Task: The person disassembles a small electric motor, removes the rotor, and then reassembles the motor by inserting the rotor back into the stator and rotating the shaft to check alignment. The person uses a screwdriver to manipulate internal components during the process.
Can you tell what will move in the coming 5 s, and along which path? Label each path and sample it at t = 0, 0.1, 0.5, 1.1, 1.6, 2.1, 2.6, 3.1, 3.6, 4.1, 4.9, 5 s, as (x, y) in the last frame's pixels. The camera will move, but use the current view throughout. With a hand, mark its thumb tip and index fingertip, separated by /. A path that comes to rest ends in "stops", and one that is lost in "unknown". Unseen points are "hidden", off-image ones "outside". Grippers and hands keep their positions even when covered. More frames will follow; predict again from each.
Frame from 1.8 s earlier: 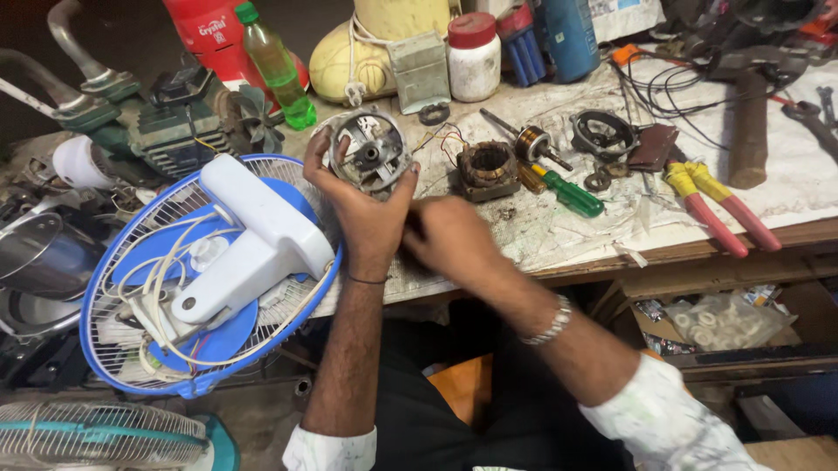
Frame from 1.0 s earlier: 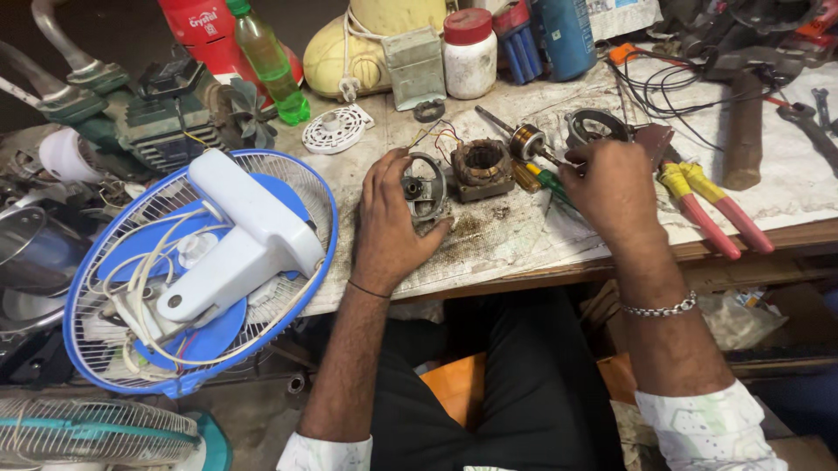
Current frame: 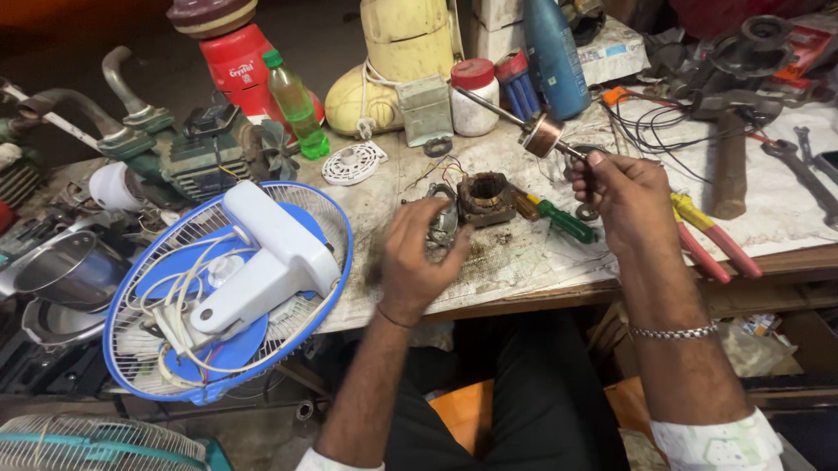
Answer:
motor rotor with steel shaft: (542, 135) (528, 147) (465, 202) (452, 201) (456, 202) (482, 214) (480, 216) (484, 214) (574, 175) (569, 177) (560, 188) (558, 187)
left hand: (468, 227)/(446, 195) (487, 231)/(464, 187) (466, 221)/(455, 193) (454, 220)/(442, 193) (454, 221)/(446, 199) (477, 240)/(458, 200) (477, 240)/(460, 203) (492, 233)/(466, 200) (449, 260)/(418, 169) (431, 247)/(405, 180) (448, 240)/(406, 186) (451, 240)/(411, 186)
right hand: (594, 155)/(581, 166) (586, 162)/(572, 172) (528, 197)/(515, 206) (538, 205)/(541, 183) (529, 212)/(529, 192) (512, 229)/(514, 206) (509, 231)/(511, 207) (500, 234)/(485, 187) (555, 193)/(565, 144) (553, 197)/(563, 147) (559, 203)/(561, 167) (558, 193)/(558, 165)

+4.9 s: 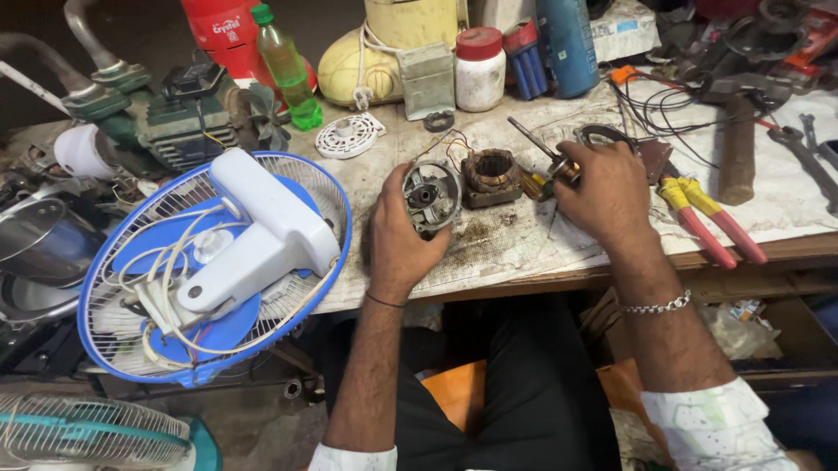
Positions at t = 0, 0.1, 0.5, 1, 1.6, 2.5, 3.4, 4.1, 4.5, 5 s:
silver motor end housing: (431, 198) (433, 198) (428, 194) (425, 195) (442, 200) (386, 171) (403, 180) (375, 164) stops
motor stator with copper windings and wires: (491, 178) (491, 178) (489, 175) (494, 171) (529, 187) (515, 211) (557, 179) (520, 219) (523, 211) (531, 216)
left hand: (446, 220)/(405, 162) (450, 221)/(410, 163) (452, 219)/(402, 161) (447, 214)/(399, 162) (457, 227)/(426, 162) (432, 176)/(337, 168) (444, 187)/(364, 173) (420, 176)/(328, 161) (423, 173)/(323, 164) (418, 167)/(317, 160)
right hand: (560, 186)/(564, 148) (559, 175)/(560, 146) (463, 204)/(518, 156) (476, 175)/(511, 148) (522, 185)/(532, 156) (488, 219)/(511, 166) (509, 201)/(565, 132) (482, 250)/(510, 171) (495, 240)/(516, 162) (511, 247)/(516, 173)

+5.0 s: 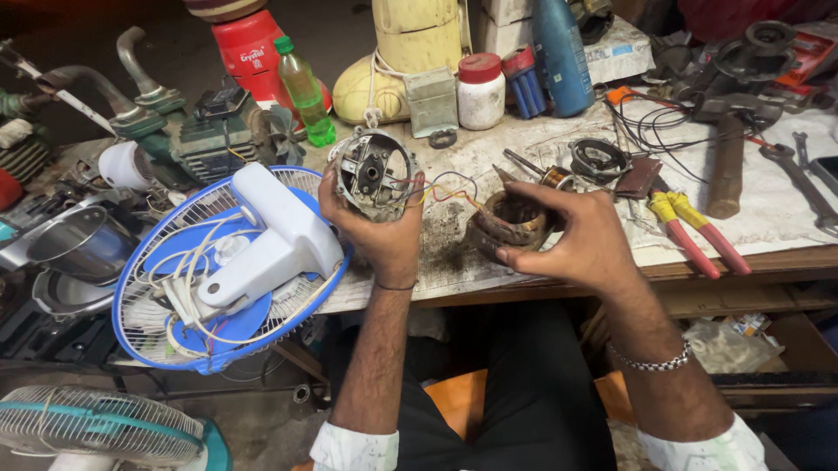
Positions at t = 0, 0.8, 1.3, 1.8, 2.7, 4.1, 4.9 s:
silver motor end housing: (375, 177) (385, 179) (396, 183) (400, 178) (435, 181) (472, 206) (465, 208)
motor stator with copper windings and wires: (512, 222) (523, 217) (530, 218) (538, 208) (555, 182) (530, 201) (524, 209)
left hand: (421, 179)/(326, 173) (426, 191)/(346, 177) (428, 196)/(366, 176) (435, 207)/(417, 200) (463, 207)/(434, 176) (486, 245)/(482, 172) (487, 238)/(456, 206)
right hand: (506, 256)/(512, 185) (506, 247)/(530, 180) (511, 256)/(533, 179) (520, 252)/(543, 170) (534, 224)/(553, 161) (526, 244)/(532, 169) (523, 258)/(528, 184)

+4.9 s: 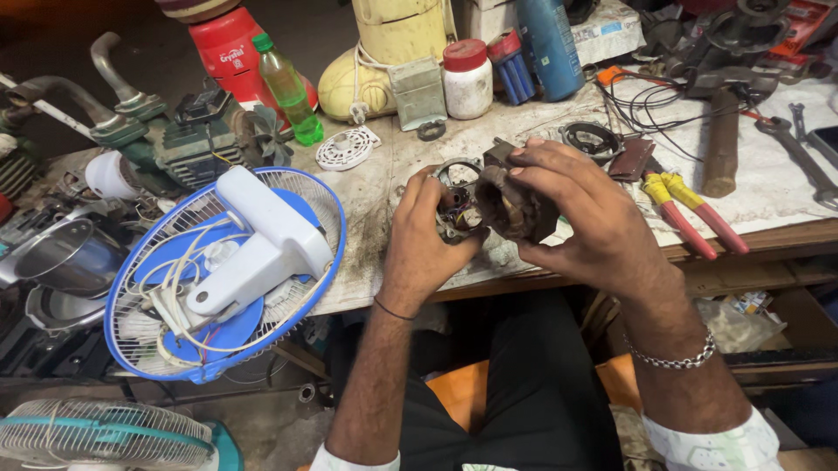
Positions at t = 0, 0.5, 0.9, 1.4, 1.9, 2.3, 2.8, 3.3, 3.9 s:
silver motor end housing: (457, 200) (457, 202) (456, 204) (457, 203) (469, 213) (475, 236) (480, 241) (476, 235) (475, 250)
motor stator with copper windings and wires: (515, 199) (503, 210) (516, 209) (511, 207) (509, 196) (500, 204) (487, 206) (486, 203) (496, 224)
left hand: (481, 230)/(447, 199) (476, 236)/(439, 155) (481, 242)/(433, 156) (484, 235)/(437, 171) (494, 246)/(450, 175) (483, 270)/(461, 185) (469, 258)/(455, 194) (477, 248)/(465, 202) (483, 271)/(483, 206)
right hand: (518, 248)/(517, 174) (511, 259)/(498, 188) (516, 257)/(510, 180) (515, 253)/(503, 185) (521, 235)/(518, 171) (516, 251)/(516, 195) (509, 230)/(494, 210) (493, 231)/(494, 161) (515, 251)/(517, 214)

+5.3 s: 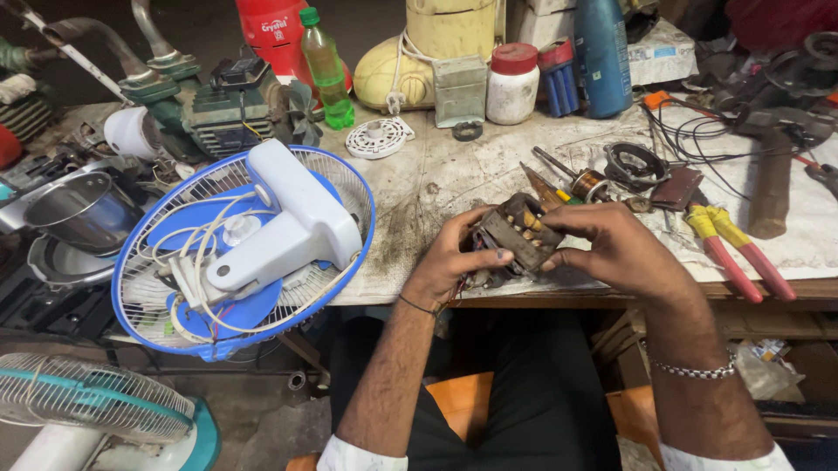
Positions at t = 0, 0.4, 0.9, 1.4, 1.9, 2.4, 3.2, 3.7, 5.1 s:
silver motor end housing: (495, 259) (495, 255) (491, 250) (492, 232) (471, 219) (495, 222) (495, 215) (497, 218) (490, 208)
motor rotor with steel shaft: (588, 186) (588, 186) (588, 186) (588, 186) (586, 186) (586, 186) (577, 137) (514, 187) (587, 165)
motor stator with copper windings and wires: (520, 233) (513, 225) (508, 223) (500, 213) (480, 206) (503, 208) (503, 201) (504, 201) (497, 194)
left hand: (506, 260)/(508, 215) (506, 244)/(512, 216) (507, 248)/(501, 192) (512, 258)/(480, 180) (497, 237)/(456, 174) (518, 239)/(481, 175) (522, 240)/(477, 167) (517, 241)/(480, 165) (517, 230)/(465, 163)
right hand: (549, 265)/(534, 224) (534, 245)/(530, 225) (525, 230)/(500, 181) (523, 251)/(518, 161) (595, 189)/(601, 173) (573, 193)/(600, 186) (594, 147)/(609, 91) (518, 210)/(538, 161) (570, 176)/(579, 154)

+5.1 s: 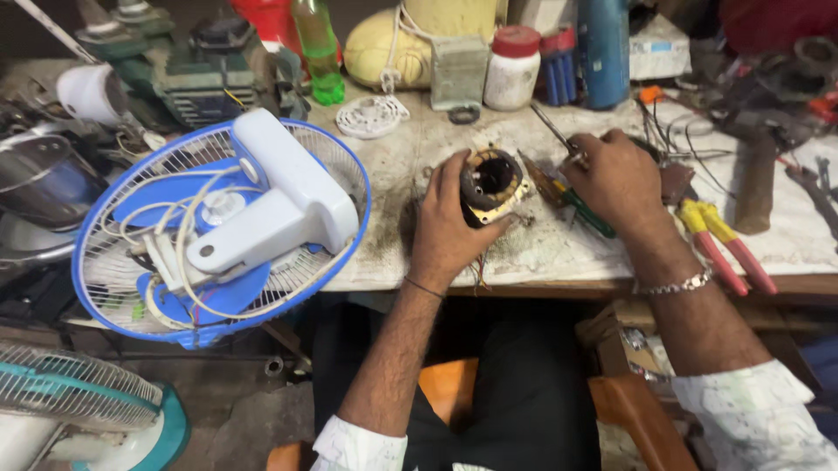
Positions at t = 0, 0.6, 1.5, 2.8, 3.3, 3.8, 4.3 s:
silver motor end housing: (484, 196) (484, 197) (481, 203) (474, 224) (459, 232) (456, 236) (461, 241)
motor rotor with steel shaft: (580, 157) (572, 163) (576, 165) (576, 165) (570, 164) (559, 166) (460, 170)
motor stator with copper windings and wires: (492, 182) (490, 184) (481, 191) (429, 180) (409, 177) stops
left hand: (510, 220)/(462, 148) (507, 221)/(460, 149) (505, 222)/(456, 161) (423, 206)/(423, 157) (380, 197)/(420, 166) (377, 194)/(419, 168) (380, 190)/(421, 165)
right hand: (562, 167)/(571, 145) (555, 171)/(569, 144) (492, 232)/(478, 143) (461, 255)/(495, 179) (547, 178)/(576, 163) (547, 199)/(560, 145) (452, 198)/(462, 158)

